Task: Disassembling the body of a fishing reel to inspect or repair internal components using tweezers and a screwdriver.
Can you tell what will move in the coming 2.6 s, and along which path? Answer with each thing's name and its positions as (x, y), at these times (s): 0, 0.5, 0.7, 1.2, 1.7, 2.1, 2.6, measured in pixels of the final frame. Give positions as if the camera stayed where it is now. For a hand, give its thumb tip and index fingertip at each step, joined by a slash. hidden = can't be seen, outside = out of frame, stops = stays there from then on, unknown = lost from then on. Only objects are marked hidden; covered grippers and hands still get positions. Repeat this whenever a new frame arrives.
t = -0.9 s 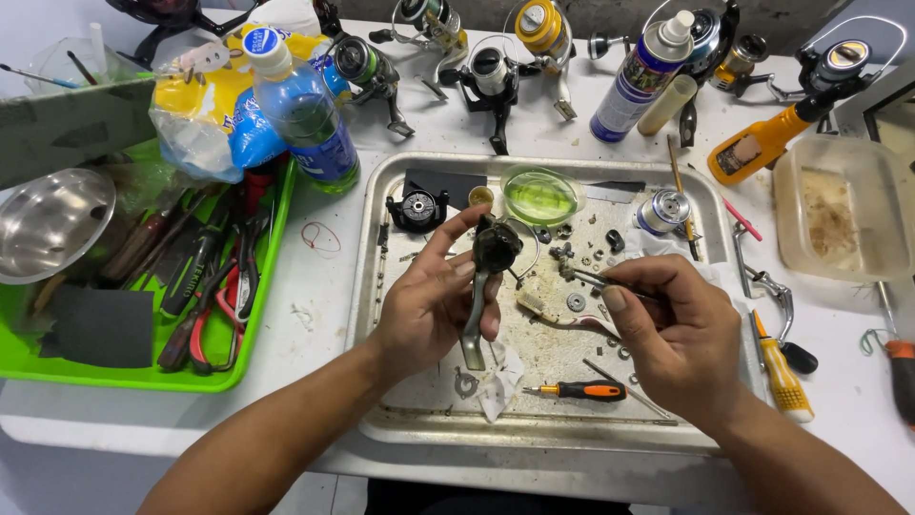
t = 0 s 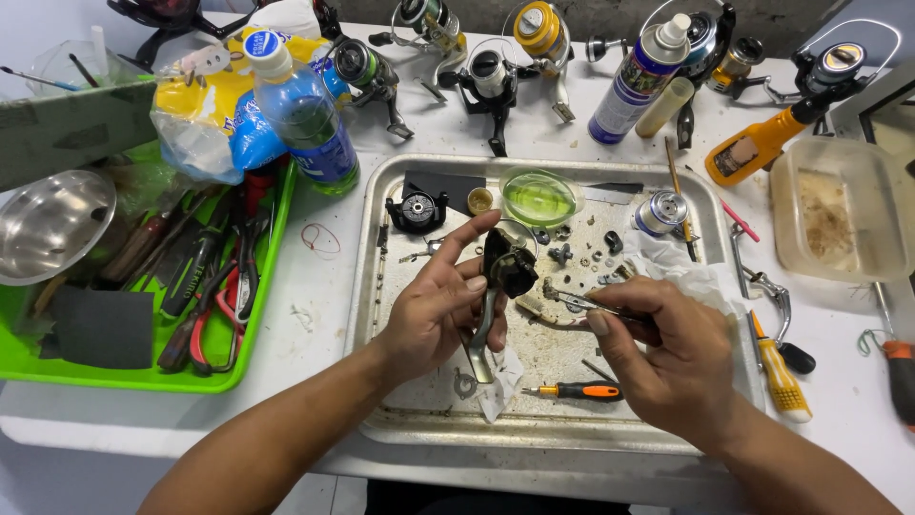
metal tweezers: (589, 303) (588, 303) (586, 304) (582, 312) (599, 291) (569, 284) hidden
left hand: (483, 282)/(495, 212) (481, 280)/(495, 210) (481, 282)/(493, 211) (483, 283)/(500, 220) (500, 307)/(506, 244) (493, 297)/(502, 231) (500, 295)/(502, 232)
right hand: (592, 317)/(598, 298) (593, 315)/(599, 296) (591, 317)/(597, 298) (586, 326)/(587, 305) (581, 301)/(580, 288) (568, 292)/(569, 278) (565, 292)/(569, 263)

